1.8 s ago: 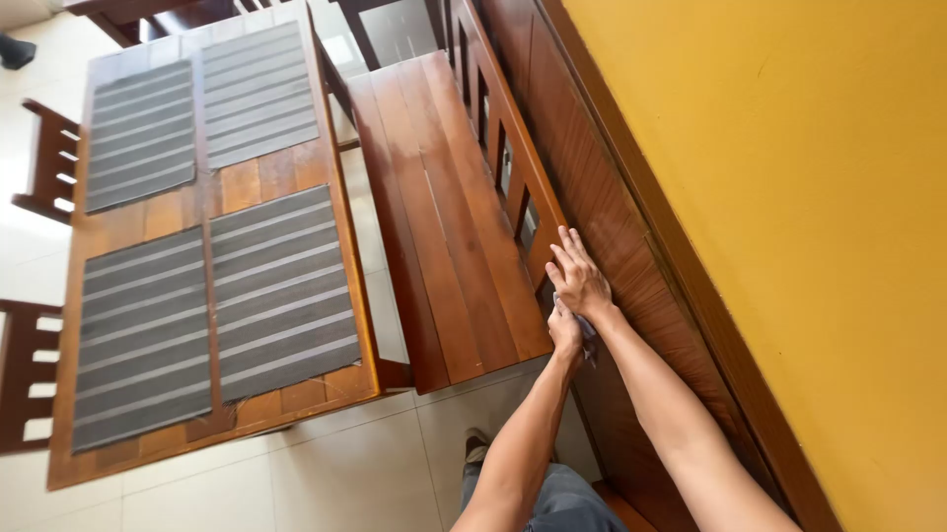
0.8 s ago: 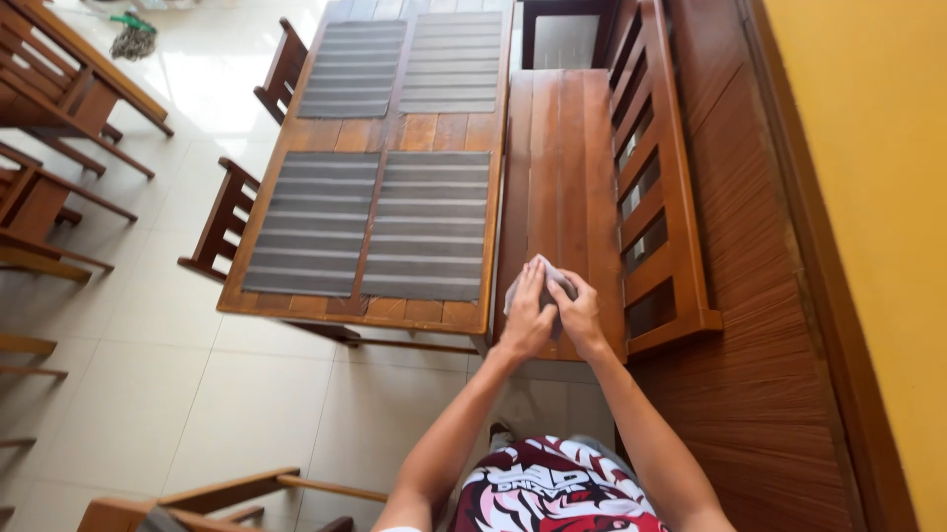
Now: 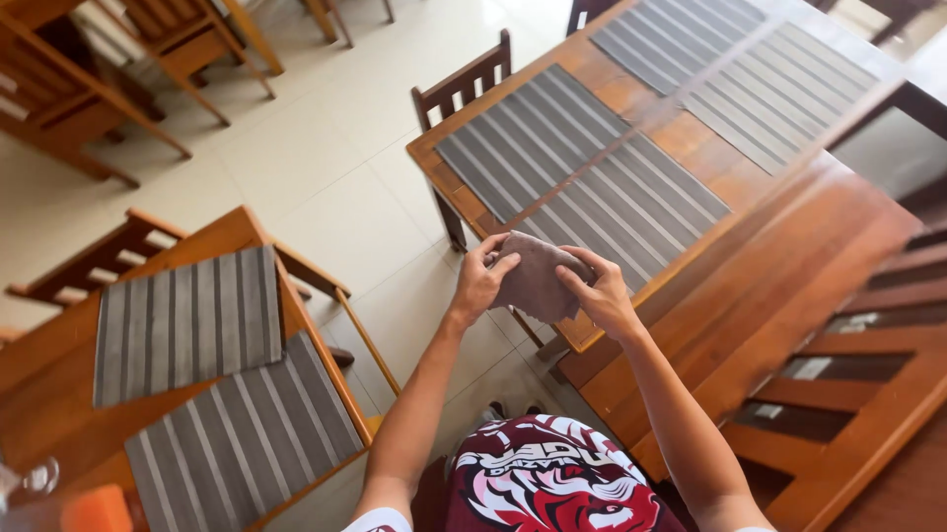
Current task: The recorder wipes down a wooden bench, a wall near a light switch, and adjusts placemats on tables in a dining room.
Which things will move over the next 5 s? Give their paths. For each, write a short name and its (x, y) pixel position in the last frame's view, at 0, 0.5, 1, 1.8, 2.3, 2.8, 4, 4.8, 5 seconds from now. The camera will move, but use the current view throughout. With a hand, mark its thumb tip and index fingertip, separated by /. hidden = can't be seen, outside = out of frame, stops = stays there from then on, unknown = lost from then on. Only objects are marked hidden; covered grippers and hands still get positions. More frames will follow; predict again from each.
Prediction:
folded lilac-grey cleaning cloth: (536, 276) (439, 248) (311, 150) outside outside outside outside outside outside
left hand: (516, 255)/(516, 237) (402, 224)/(399, 205) (243, 110)/(240, 96) outside outside outside outside outside outside
right hand: (559, 270)/(557, 252) (432, 241)/(434, 227) (271, 121)/(274, 107) outside outside outside outside outside outside

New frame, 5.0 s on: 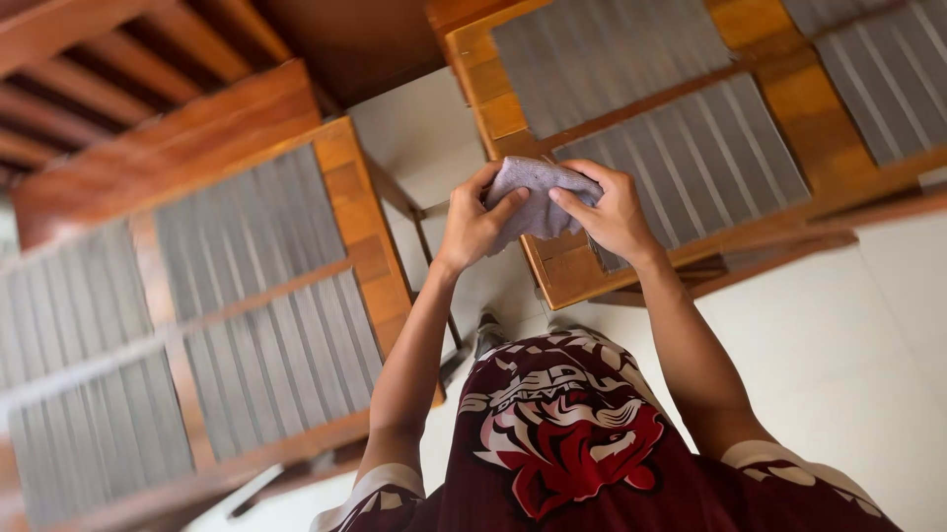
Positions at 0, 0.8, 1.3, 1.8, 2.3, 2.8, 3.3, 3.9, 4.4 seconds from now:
folded lilac-grey cleaning cloth: (539, 198) (580, 238) (579, 239) (569, 224) stops
wooden dining table with four striped placemats: (769, 62) (769, 62) (769, 62) (769, 62) (769, 62) (769, 62) (769, 62) (780, 39) (776, 48)
left hand: (524, 192)/(519, 168) (574, 213)/(572, 189) (622, 222)/(623, 198) (822, 251)/(827, 229) (926, 230)/(926, 212) (895, 173)/(885, 161) (874, 173)/(863, 170) (827, 180)/(816, 185) (817, 178)/(801, 179)
right hand: (552, 191)/(554, 172) (595, 222)/(611, 213) (628, 229)/(647, 216) (866, 260)/(878, 247) outside (935, 157)/(927, 153) (904, 154)/(893, 155) (853, 172)/(835, 178) (847, 162)/(831, 166)

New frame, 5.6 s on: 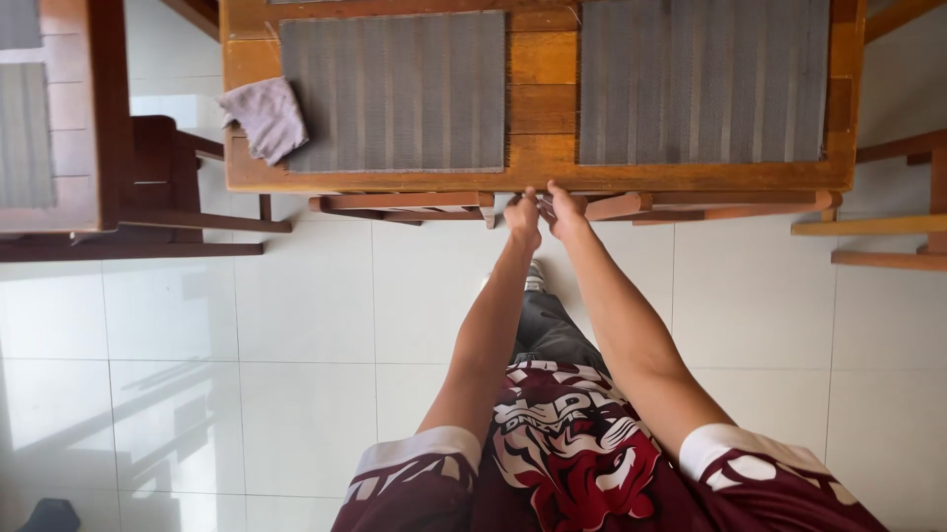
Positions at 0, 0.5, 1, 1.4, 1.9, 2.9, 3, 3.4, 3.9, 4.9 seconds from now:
folded lilac-grey cleaning cloth: (265, 120) (265, 120) (265, 120) (265, 120) (265, 120) (265, 120) (269, 136) (303, 149) (298, 141) outside
wooden dining table with four striped placemats: (542, 30) (522, 28) stops
left hand: (531, 188)/(532, 189) (413, 229)/(403, 210) (225, 307)/(214, 290) (66, 353)/(58, 335) outside (188, 61)/(201, 50) (226, 88)/(236, 73) (254, 124)/(259, 95) (245, 115)/(259, 100) outside
right hand: (549, 180)/(549, 187) (429, 214)/(427, 196) (233, 284)/(226, 272) (79, 347)/(70, 333) (16, 205)/(13, 190) (218, 87)/(236, 84) (250, 120)/(271, 116) (286, 155)/(317, 164) (284, 140)/(301, 148) outside

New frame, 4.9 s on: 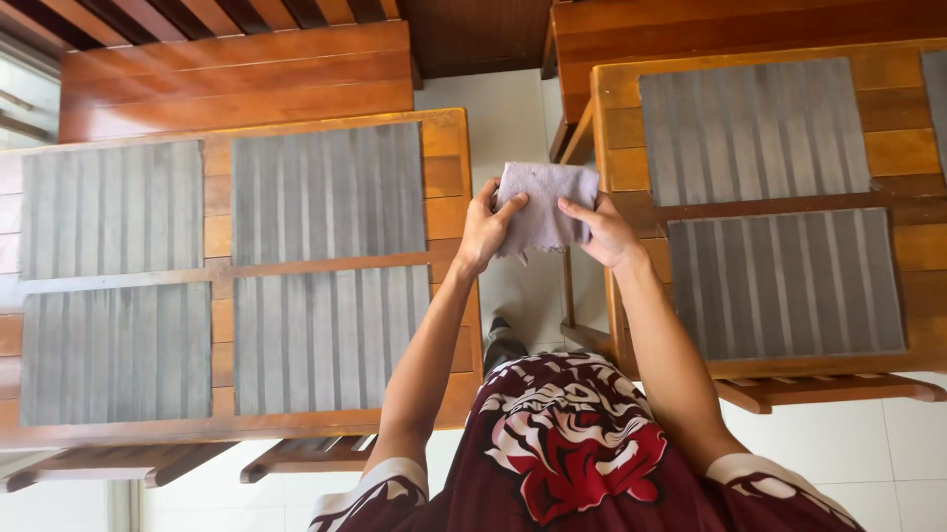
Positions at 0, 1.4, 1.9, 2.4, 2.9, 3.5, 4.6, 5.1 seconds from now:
folded lilac-grey cleaning cloth: (545, 207) (779, 146) (765, 133) (785, 60) outside outside outside outside
left hand: (523, 190)/(522, 183) (807, 99)/(807, 103) (796, 80)/(798, 83) outside/(809, 5) outside outside outside outside
right hand: (563, 203)/(557, 182) (816, 141)/(815, 139) (805, 125)/(801, 122) (824, 43)/(818, 43) outside outside outside outside

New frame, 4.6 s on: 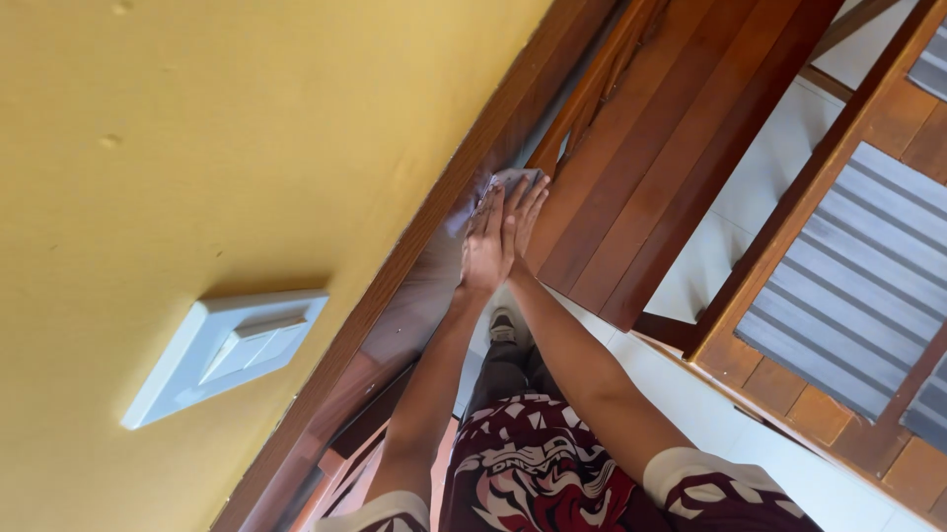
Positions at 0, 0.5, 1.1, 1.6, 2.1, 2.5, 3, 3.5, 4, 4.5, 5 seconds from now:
folded lilac-grey cleaning cloth: (515, 186) (523, 183) (548, 138) (587, 74) (613, 32) (629, 10) (623, 28) (628, 32) (626, 45) (616, 76) (581, 136)
left hand: (509, 215)/(496, 186) (507, 211)/(501, 186) (530, 164)/(525, 144) (578, 86)/(574, 70) (618, 24)/(611, 8) (626, 23)/(617, 7) (629, 22)/outside (626, 38)/(616, 19) (625, 33)/(621, 14) stops
right hand: (496, 197)/(528, 173) (483, 198)/(539, 174) (532, 153)/(569, 126) (572, 90)/(611, 59) (604, 42)/(640, 21) (616, 29)/outside (625, 32)/(651, 18) (620, 34)/(639, 26) (614, 52)/(608, 42) (603, 74)/(608, 63) (588, 126)/(587, 116)

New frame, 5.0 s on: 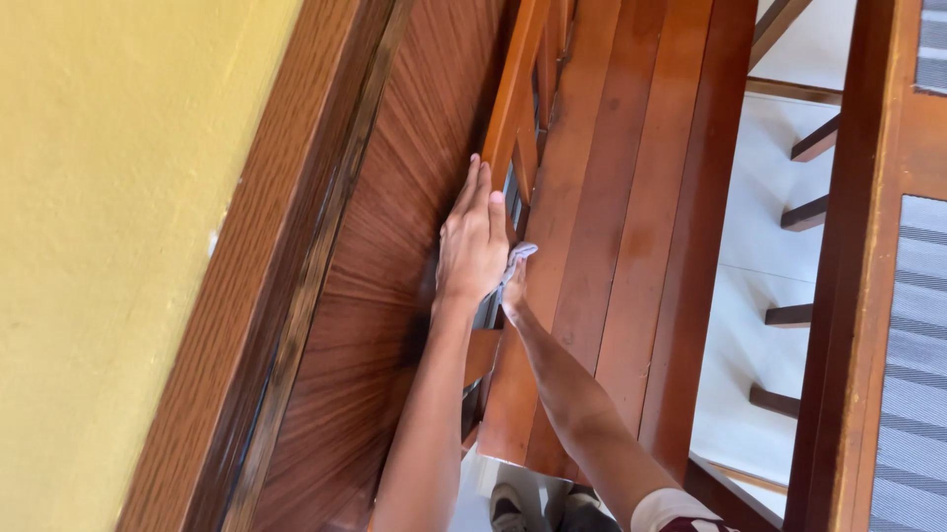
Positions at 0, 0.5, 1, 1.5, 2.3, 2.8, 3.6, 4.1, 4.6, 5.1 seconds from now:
folded lilac-grey cleaning cloth: (516, 262) (517, 248) (519, 195) (515, 176) (487, 264) (466, 334) (483, 348) (498, 352) (505, 351) (500, 342)
left hand: (494, 190)/(480, 163) (496, 188)/(482, 160) (500, 202)/(484, 166) (499, 206)/(480, 176) (468, 311)/(455, 271) (443, 388)/(432, 338) (449, 408)/(438, 359) (453, 411)/(441, 360) (450, 414)/(440, 364) (447, 398)/(439, 350)
right hand: (519, 249)/(516, 234) (520, 240)/(526, 225) (507, 200)/(518, 180) (500, 186)/(524, 158) (470, 288)/(508, 247) (445, 362)/(489, 314) (465, 368)/(471, 335) (493, 367)/(493, 333) (501, 351)/(500, 330) (495, 346)/(500, 318)

